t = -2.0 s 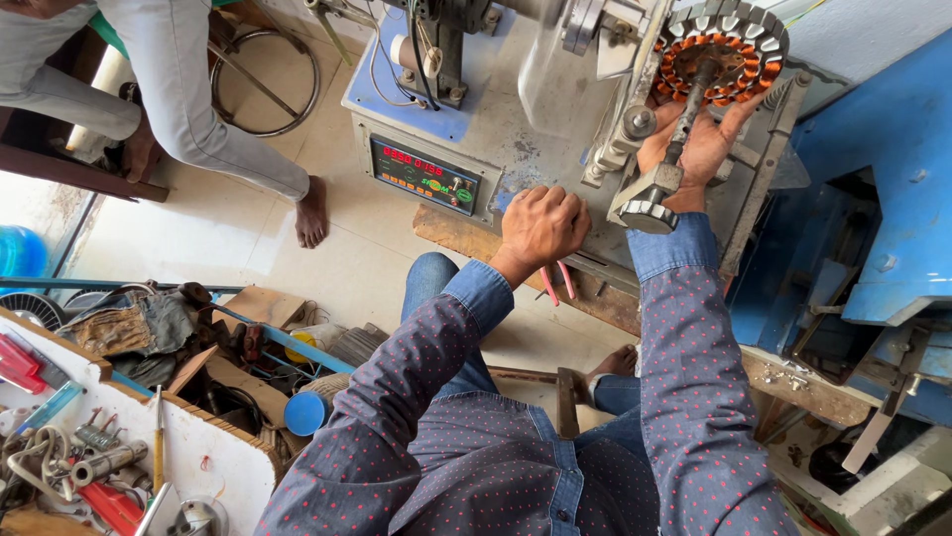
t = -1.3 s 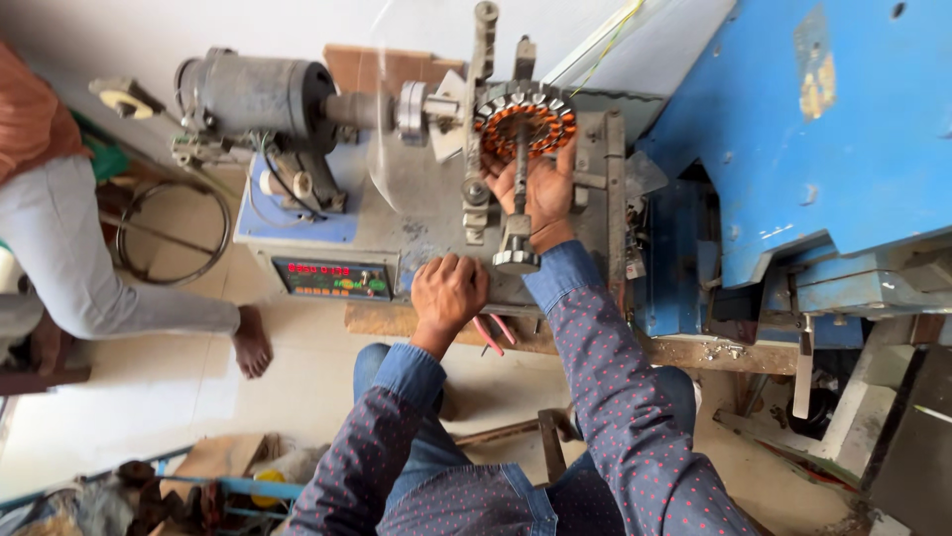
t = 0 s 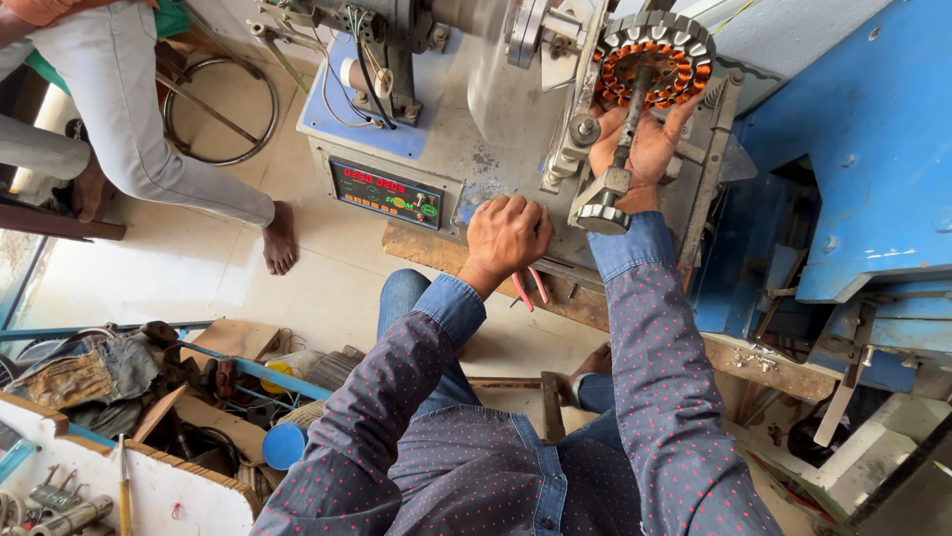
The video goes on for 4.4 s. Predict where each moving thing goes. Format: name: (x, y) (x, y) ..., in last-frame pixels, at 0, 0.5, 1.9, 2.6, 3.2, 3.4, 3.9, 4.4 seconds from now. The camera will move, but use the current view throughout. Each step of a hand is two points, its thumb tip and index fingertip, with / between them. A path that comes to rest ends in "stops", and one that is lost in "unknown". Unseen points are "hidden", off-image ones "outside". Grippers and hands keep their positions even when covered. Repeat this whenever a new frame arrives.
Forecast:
right hand: (709, 94)/(653, 51) (712, 97)/(656, 54) (712, 93)/(644, 47) (713, 91)/(636, 47) (710, 95)/(633, 51) (711, 94)/(632, 52) (709, 96)/(640, 48) (709, 100)/(644, 55)

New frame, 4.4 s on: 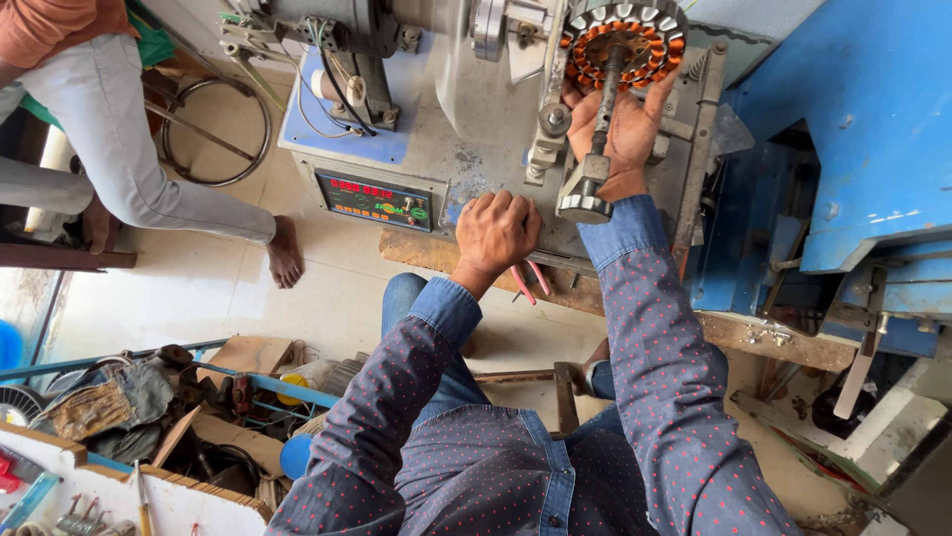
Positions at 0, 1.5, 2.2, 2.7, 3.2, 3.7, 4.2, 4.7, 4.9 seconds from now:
left hand: (532, 201)/(519, 220) (534, 199)/(522, 219) (531, 206)/(522, 217) (529, 205)/(517, 220) (479, 144)/(449, 116) (472, 129)/(454, 97) outside (521, 119)/(523, 97) (521, 117)/(528, 97)
right hand: (684, 73)/(613, 31) (682, 65)/(596, 30) (678, 63)/(596, 45) (680, 61)/(615, 19) (675, 61)/(615, 33) (683, 63)/(606, 40) (681, 59)/(607, 25) (683, 65)/(587, 43) (704, 78)/(635, 77)

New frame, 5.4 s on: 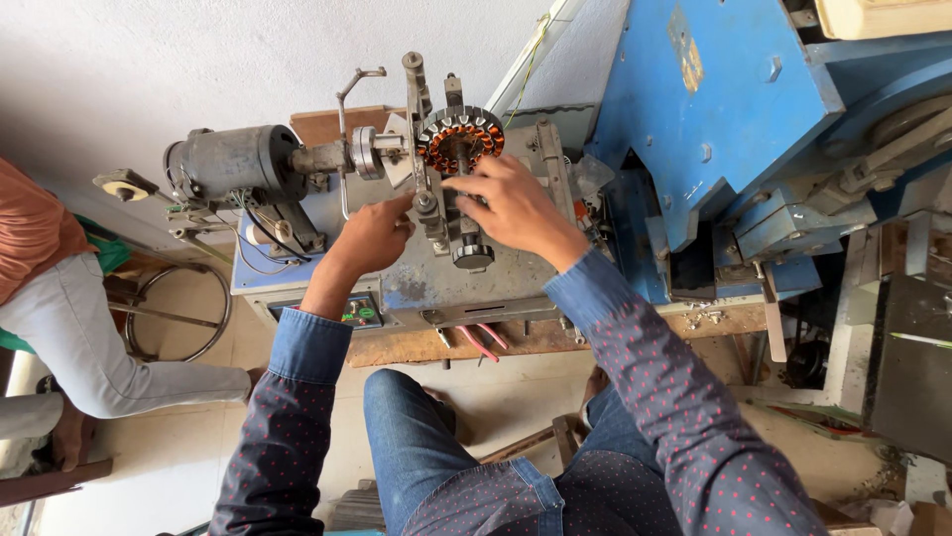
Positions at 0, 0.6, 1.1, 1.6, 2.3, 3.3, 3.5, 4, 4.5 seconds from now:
bent metal winding arm: (342, 153) (342, 153) (344, 153) (361, 142) stops
left hand: (407, 227)/(415, 191) (422, 237)/(411, 226) (407, 246)/(409, 228) (420, 170)/(407, 112) (432, 178)/(440, 92) (438, 184)/(441, 96) (438, 185)/(443, 95) (440, 189)/(444, 97) (441, 190)/(432, 109)
right hand: (461, 204)/(451, 185) (464, 203)/(458, 192) (458, 203)/(458, 190) (456, 204)/(443, 182) (454, 206)/(446, 189) (579, 288)/(575, 279) (585, 291)/(578, 277) stops

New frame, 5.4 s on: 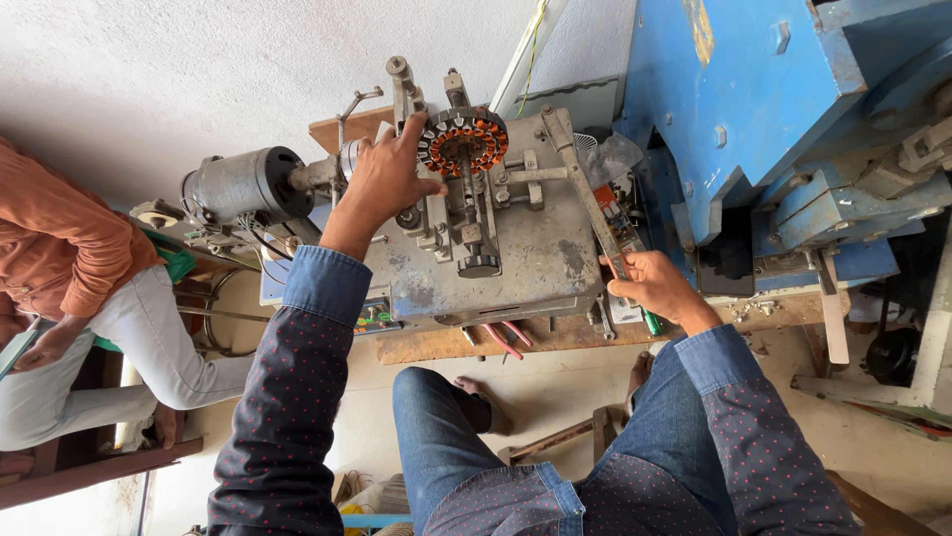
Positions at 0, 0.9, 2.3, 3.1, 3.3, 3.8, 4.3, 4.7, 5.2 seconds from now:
left hand: (443, 194)/(420, 114) (444, 194)/(420, 119) (447, 193)/(420, 117) (448, 195)/(421, 120) (445, 192)/(417, 124) (437, 191)/(415, 122) (440, 194)/(416, 122) (440, 194)/(416, 122) (450, 203)/(397, 90)
right hand: (610, 287)/(604, 263) (605, 290)/(602, 268) (520, 119)/(449, 133) (508, 123)/(457, 130) (502, 123)/(455, 129) (515, 126)/(451, 132) stops

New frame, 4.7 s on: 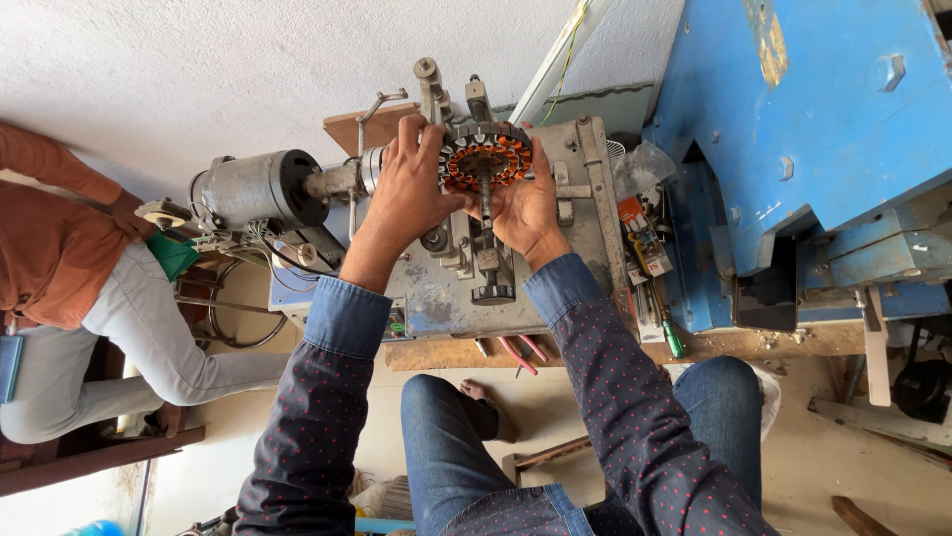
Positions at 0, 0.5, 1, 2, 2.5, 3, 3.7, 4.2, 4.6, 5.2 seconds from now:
left hand: (465, 207)/(444, 130) (474, 216)/(424, 93) (482, 195)/(448, 156) (329, 210)/(303, 189) (374, 231)/(367, 223) (382, 240)/(374, 231) (376, 262)/(375, 251) (378, 269)/(379, 256) (375, 258)/(374, 247) (318, 235)/(313, 207)

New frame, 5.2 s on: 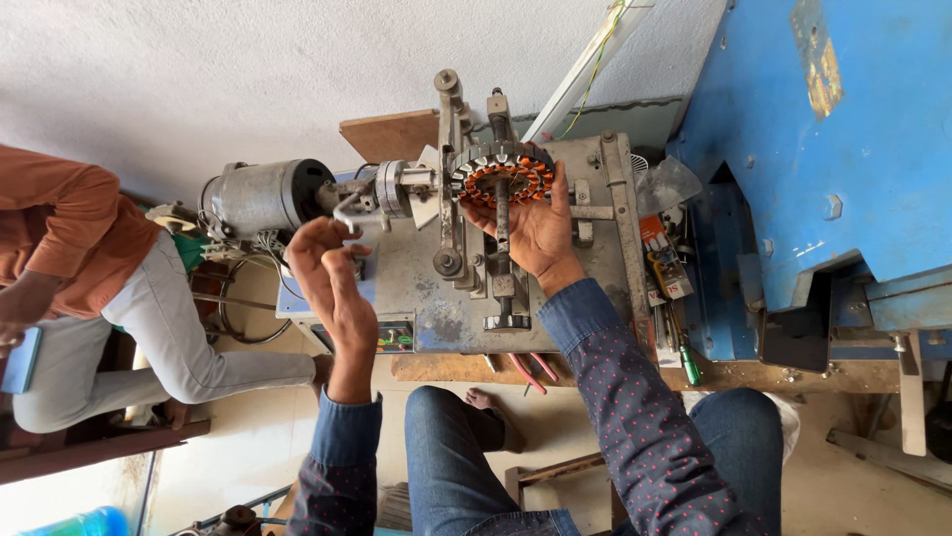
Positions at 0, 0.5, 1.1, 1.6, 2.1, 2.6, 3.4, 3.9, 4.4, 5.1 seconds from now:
copper-wound stator: (503, 176) (503, 176) (504, 174) (505, 174) (505, 174) (500, 177) (498, 181) (517, 171) (533, 170) (523, 176)
left hand: (328, 255)/(325, 223) (345, 227)/(348, 210) (399, 258)/(378, 240) (378, 289)/(361, 271) (412, 295)/(399, 277) (396, 308)/(368, 283) (415, 308)/(378, 285) (414, 324)/(369, 297) (418, 330)/(369, 301) (440, 310)/(409, 274)
right hand: (567, 168)/(491, 166) (568, 166)/(491, 163) (568, 166)/(487, 166) (567, 165)/(486, 166) (567, 168)/(486, 165) (562, 168)/(493, 158) (558, 168)/(497, 156) (573, 171)/(507, 156) (595, 168)/(522, 169) (581, 168)/(505, 168)

